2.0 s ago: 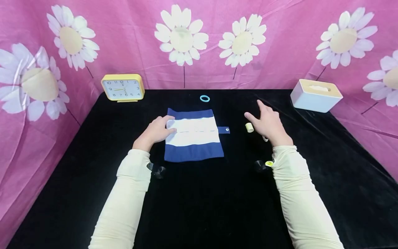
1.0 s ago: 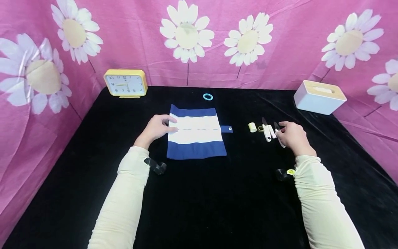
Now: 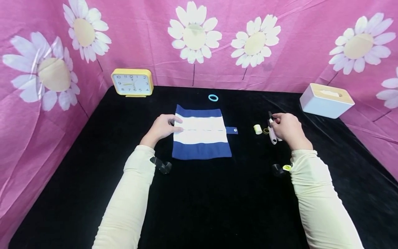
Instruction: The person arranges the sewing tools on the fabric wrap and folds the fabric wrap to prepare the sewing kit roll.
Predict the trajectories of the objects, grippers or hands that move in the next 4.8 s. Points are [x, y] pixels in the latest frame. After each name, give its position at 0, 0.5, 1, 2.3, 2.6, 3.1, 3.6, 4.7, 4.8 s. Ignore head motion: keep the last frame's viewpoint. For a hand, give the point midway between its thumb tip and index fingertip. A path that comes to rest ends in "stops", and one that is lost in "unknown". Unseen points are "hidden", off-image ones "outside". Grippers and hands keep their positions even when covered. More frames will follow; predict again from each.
white thread snips with black tip: [273, 125] [257, 123] [245, 122] [225, 120] stops
left hand: [185, 126] [185, 126] [186, 126] [186, 125] [185, 125] [184, 123] [213, 121] [224, 129] [224, 128]
right hand: [279, 118] [263, 116] [249, 116] [230, 114] stops

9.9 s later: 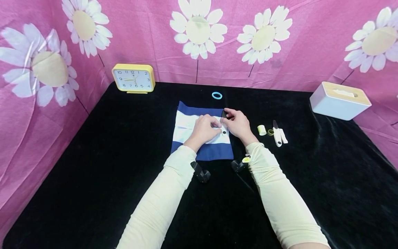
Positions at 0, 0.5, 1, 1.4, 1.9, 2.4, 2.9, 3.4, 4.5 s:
white thread snips with black tip: [224, 123] [223, 126] [224, 130] stops
left hand: [225, 128] [223, 128] [223, 129] [223, 128] [223, 128] [223, 128] [223, 129] [223, 129] [216, 127]
right hand: [228, 113] [226, 117] [226, 120] [226, 122] [227, 120] [227, 122] [227, 122] [228, 122] [231, 116]

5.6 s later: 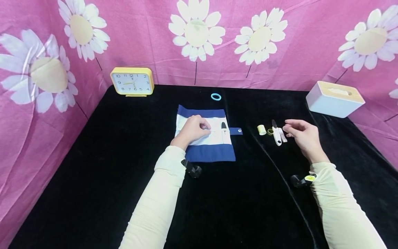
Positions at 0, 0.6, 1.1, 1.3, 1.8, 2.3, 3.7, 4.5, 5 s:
small white needle case: [283, 135] [283, 135] [283, 135] [284, 136] [285, 135] [287, 134] [230, 124] [219, 120] [216, 121]
right hand: [290, 125] [291, 130] [289, 131] [289, 132] [291, 132] [294, 130] [233, 119] [222, 114] [220, 115]

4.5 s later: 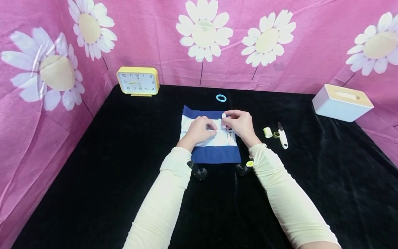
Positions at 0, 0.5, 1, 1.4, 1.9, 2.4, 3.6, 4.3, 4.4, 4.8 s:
small white needle case: [225, 121] [222, 122] [220, 123] [220, 123] [218, 124] [218, 125] [218, 128] stops
right hand: [228, 116] [226, 117] [223, 119] [225, 119] [223, 120] [223, 121] [223, 123] stops

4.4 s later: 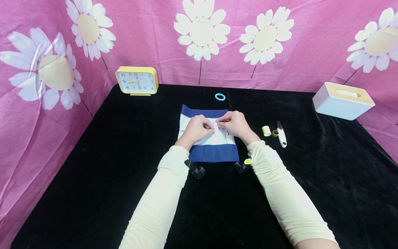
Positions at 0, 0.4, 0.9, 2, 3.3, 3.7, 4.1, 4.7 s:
left hand: [218, 130] [218, 130] [218, 130] [205, 130] [212, 131] stops
right hand: [222, 123] [222, 123] [222, 123] [223, 122] [287, 117] [287, 125] stops

